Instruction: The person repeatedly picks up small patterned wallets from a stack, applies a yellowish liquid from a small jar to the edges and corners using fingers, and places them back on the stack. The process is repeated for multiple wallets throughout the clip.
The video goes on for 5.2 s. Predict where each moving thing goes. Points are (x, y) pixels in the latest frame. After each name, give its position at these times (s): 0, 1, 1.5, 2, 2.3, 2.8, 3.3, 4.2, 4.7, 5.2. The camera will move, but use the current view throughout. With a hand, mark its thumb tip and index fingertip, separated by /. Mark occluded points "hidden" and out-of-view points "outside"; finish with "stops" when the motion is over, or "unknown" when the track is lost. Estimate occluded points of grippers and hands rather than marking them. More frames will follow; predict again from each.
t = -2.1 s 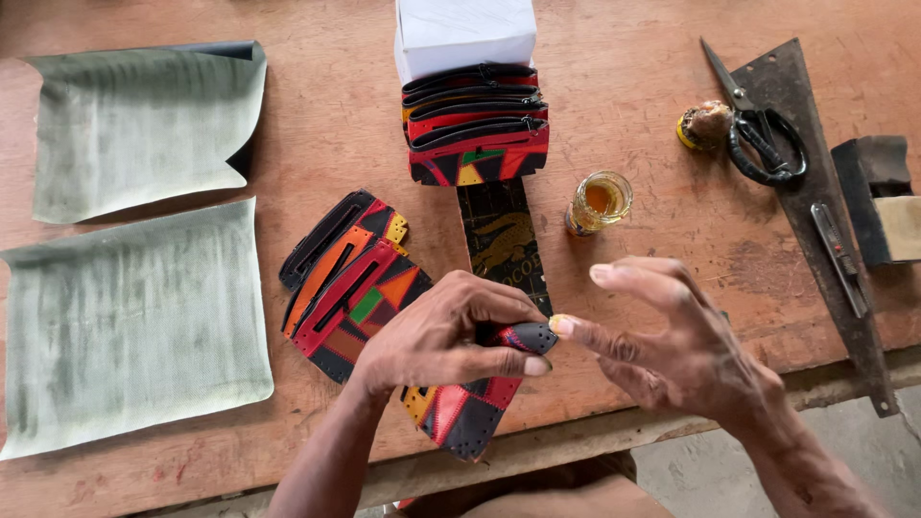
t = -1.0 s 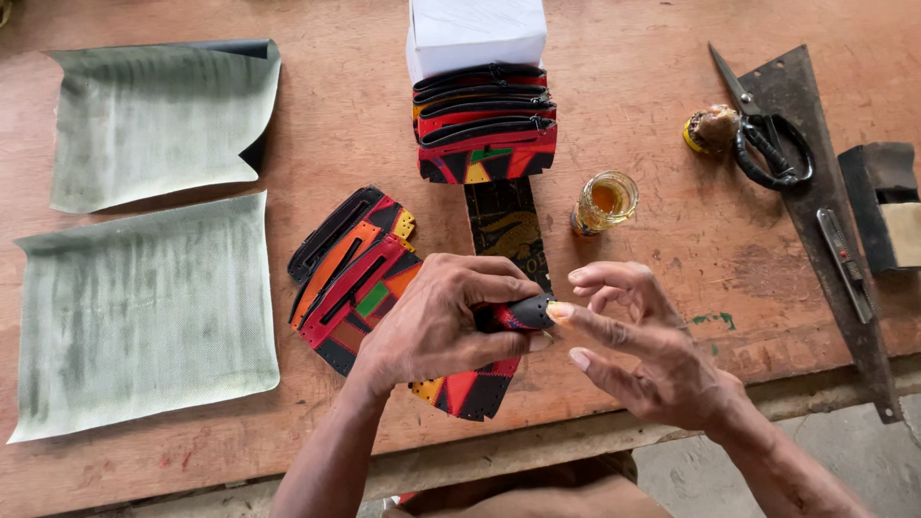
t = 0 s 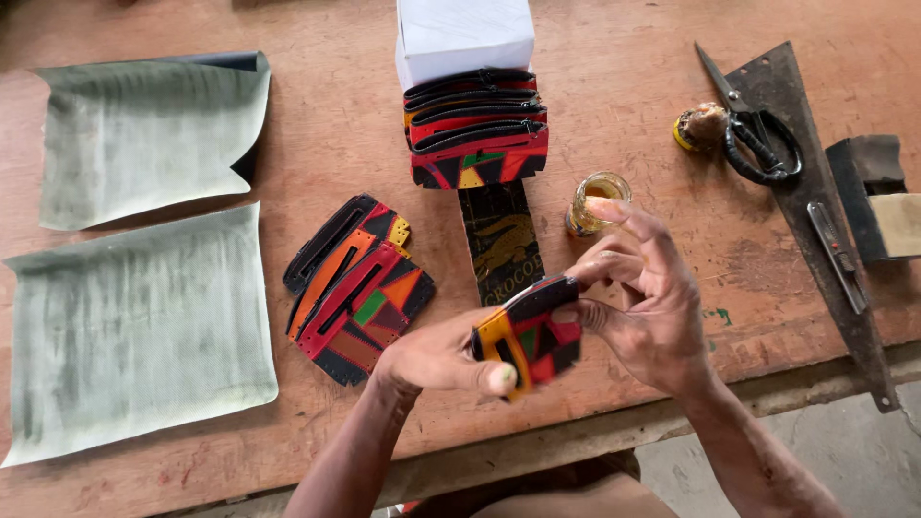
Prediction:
patchwork wallet with yellow zip panel: (527, 337) (475, 289) (456, 292) (458, 288) (456, 288) (448, 293) (492, 351) (484, 322) (485, 326) (492, 357)
left hand: (494, 368)/(549, 300) (525, 302)/(492, 279) (506, 291)/(490, 269) (510, 304)/(497, 266) (504, 305)/(495, 263) (493, 299)/(486, 276) (536, 396)/(493, 369) (531, 359)/(511, 331) (532, 367)/(506, 334) (534, 399)/(490, 369)
right hand: (557, 314)/(602, 198) (600, 246)/(600, 197) (632, 255)/(642, 197) (556, 346)/(554, 258) (569, 300)/(566, 250) (563, 319)/(550, 270) (579, 370)/(557, 322) (563, 361)/(552, 309) (618, 375)/(586, 322) (572, 342)/(546, 327)

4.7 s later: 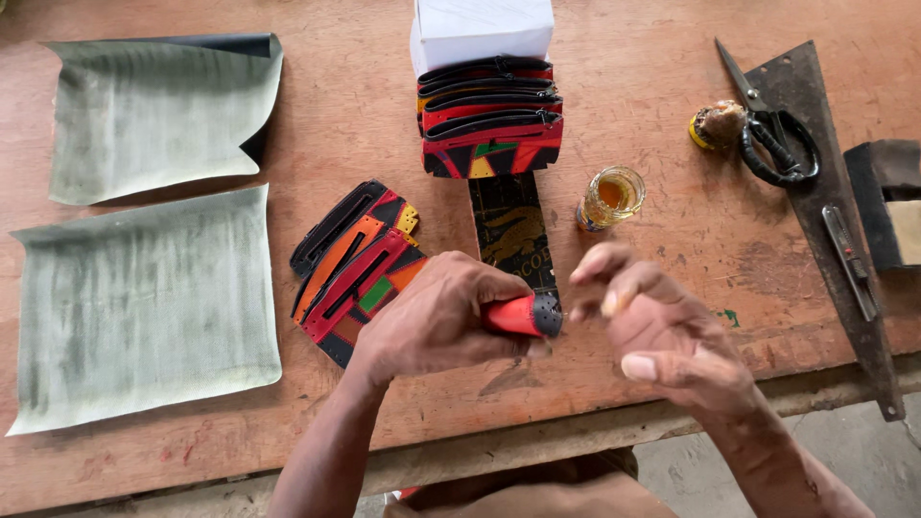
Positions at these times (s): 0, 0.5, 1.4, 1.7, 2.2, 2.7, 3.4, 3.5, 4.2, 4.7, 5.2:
patchwork wallet with yellow zip panel: (497, 317) (503, 347) (519, 266) (511, 280) (499, 289) (476, 281) (475, 281) (474, 283) (502, 377) (492, 301) (516, 287)
left hand: (543, 360)/(518, 326) (543, 392)/(500, 360) (577, 325)/(521, 206) (545, 302)/(534, 239) (550, 308)/(525, 261) (526, 293)/(518, 244) (532, 298)/(521, 245) (536, 295)/(523, 250) (530, 405)/(554, 373) (555, 345)/(535, 293) (580, 314)/(552, 247)
right hand: (630, 371)/(601, 316) (584, 337)/(559, 320) (583, 289)/(635, 205) (601, 253)/(624, 181) (612, 247)/(608, 198) (632, 276)/(658, 211) (573, 330)/(576, 268) (576, 317)/(576, 270) (584, 384)/(567, 349) (575, 342)/(615, 254) (577, 289)/(631, 222)

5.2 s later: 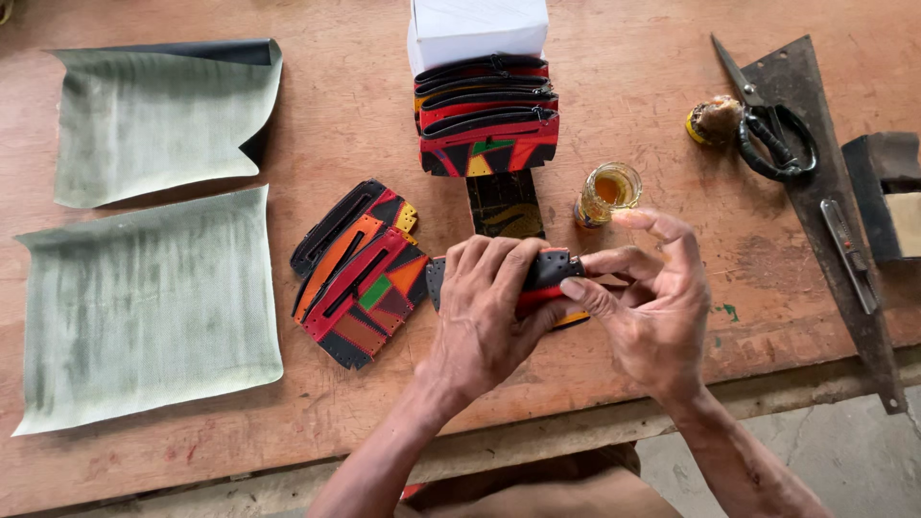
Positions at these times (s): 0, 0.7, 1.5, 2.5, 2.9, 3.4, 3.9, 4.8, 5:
patchwork wallet with yellow zip panel: (511, 283) (492, 285) (519, 357) (524, 380) (511, 307) (507, 305) (512, 295) (489, 271) (489, 271)
left hand: (575, 310)/(546, 243) (552, 300)/(534, 267) (548, 378)/(550, 339) (547, 388)/(607, 297) (556, 311)/(537, 241) (543, 282)/(522, 244) (554, 275)/(534, 254) (535, 275)/(515, 236) (528, 278)/(510, 235)
right hand: (572, 285)/(624, 218) (564, 299)/(574, 262) (587, 357)/(577, 319) (579, 317)/(612, 201) (628, 247)/(627, 187) (626, 248)/(628, 197) (570, 332)/(573, 249) (560, 338)/(561, 247) (560, 329)/(561, 249)

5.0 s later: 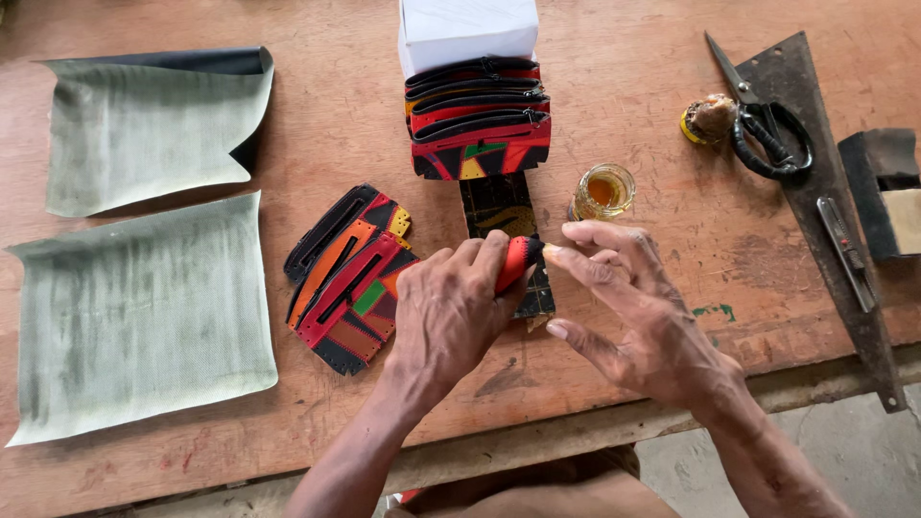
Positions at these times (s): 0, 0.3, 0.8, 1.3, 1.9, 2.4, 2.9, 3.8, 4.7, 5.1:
patchwork wallet with yellow zip panel: (482, 276) (491, 282) (464, 385) (462, 393) (480, 351) (493, 333) (501, 314) (555, 279) (512, 158) (490, 160)
patchwork wallet with red zip panel: (360, 301) (360, 301) (360, 301) (360, 301) (360, 301) (360, 301) (360, 301) (360, 301) (360, 301) (389, 301)
patchwork wallet with orange zip panel: (332, 268) (332, 268) (332, 268) (332, 268) (332, 268) (332, 268) (332, 268) (332, 268) (332, 268) (370, 278)
patchwork wallet with black zip panel: (338, 224) (338, 224) (338, 224) (338, 224) (338, 224) (338, 224) (338, 224) (338, 224) (338, 224) (369, 229)
left hand: (521, 283)/(502, 240) (541, 295)/(517, 271) (534, 378)/(529, 365) (531, 390)/(536, 373) (550, 350)/(544, 294) (547, 349)/(541, 277) (508, 302)/(518, 214) (485, 273)/(494, 245) (490, 154)/(481, 116) (402, 262)/(366, 218)
right hand: (553, 334)/(552, 254) (559, 322)/(570, 274) (574, 367)/(557, 319) (579, 363)/(561, 334) (573, 355)/(570, 298) (637, 378)/(634, 325) (606, 346)/(647, 222) (602, 270)/(616, 205) (677, 246)/(720, 186) (653, 262)/(650, 202)

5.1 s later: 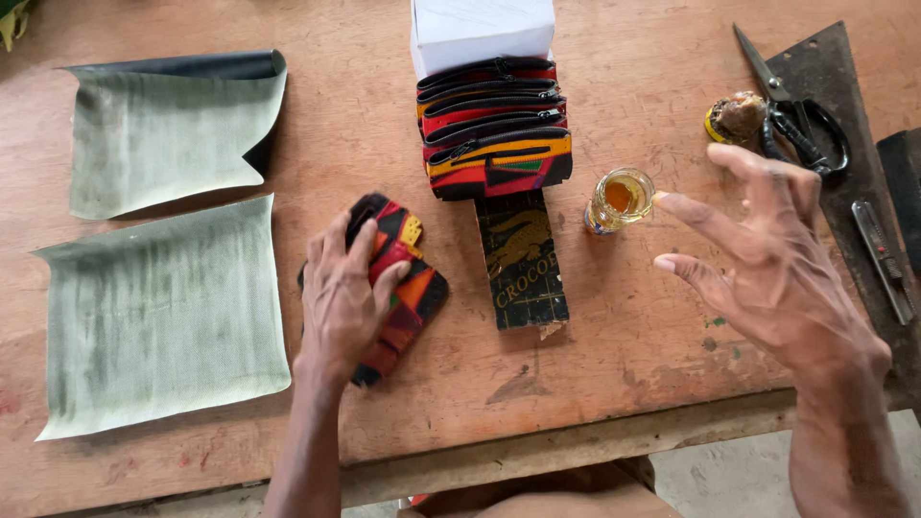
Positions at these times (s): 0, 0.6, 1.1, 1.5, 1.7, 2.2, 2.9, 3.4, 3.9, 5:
patchwork wallet with red zip panel: (389, 314) (383, 339) (444, 321) (518, 319) (505, 313) (496, 313) (466, 387) (459, 407) (465, 372) (513, 339)
patchwork wallet with orange zip panel: (371, 288) (362, 304) (352, 321) stops
patchwork wallet with black zip panel: (371, 237) (344, 254) stops
left hand: (406, 269)/(370, 223) (404, 285)/(384, 270) (461, 269)/(457, 246) (560, 336)/(520, 239) (557, 317)/(538, 262) (530, 309)/(526, 278) (534, 385)/(523, 353) (529, 405)/(508, 379) (526, 375)/(521, 337) (467, 293)/(540, 287)
right hand: (664, 274)/(662, 212) (629, 251)/(626, 197) (660, 281)/(765, 203) (558, 308)/(610, 223) (557, 325)/(597, 243) (552, 353)/(562, 293) (589, 361)/(575, 333) (593, 352)/(551, 334) (582, 340)/(567, 312) (568, 324)/(601, 208)

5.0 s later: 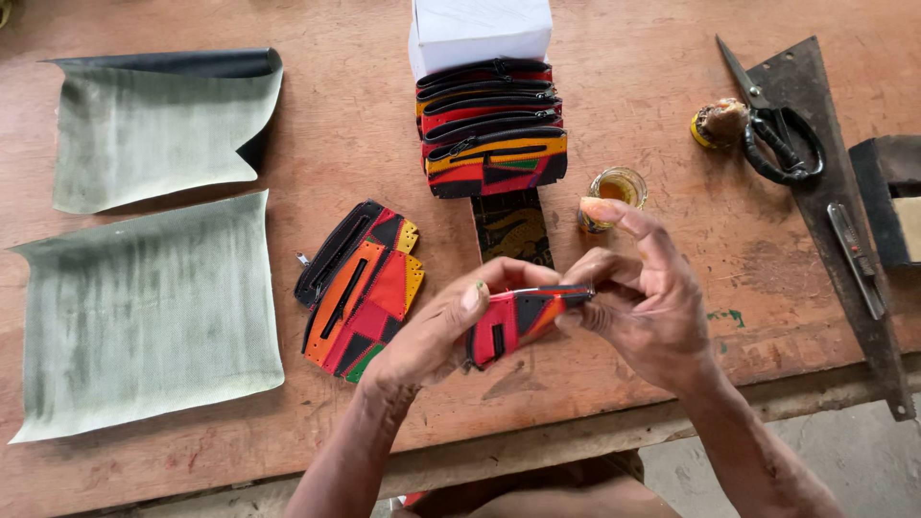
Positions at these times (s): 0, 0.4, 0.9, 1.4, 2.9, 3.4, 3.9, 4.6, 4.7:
patchwork wallet with red zip panel: (521, 322) (546, 334) (506, 293) (490, 283) (508, 338) (496, 365) (515, 304) (485, 299) (478, 296)
left hand: (472, 283)/(539, 280) (554, 348)/(596, 310) (540, 307)/(507, 274) (532, 290)/(497, 278) (545, 362)/(510, 349) (529, 376)/(506, 373) (553, 318)/(515, 270) (491, 261)/(443, 191) (500, 270)/(442, 193)
right hand: (567, 315)/(599, 203) (565, 315)/(602, 204) (628, 245)/(621, 198) (645, 248)/(653, 214) (580, 356)/(560, 309) (569, 329)/(542, 313) (541, 336)/(576, 231) (535, 370)/(583, 258) (563, 334)/(583, 219)

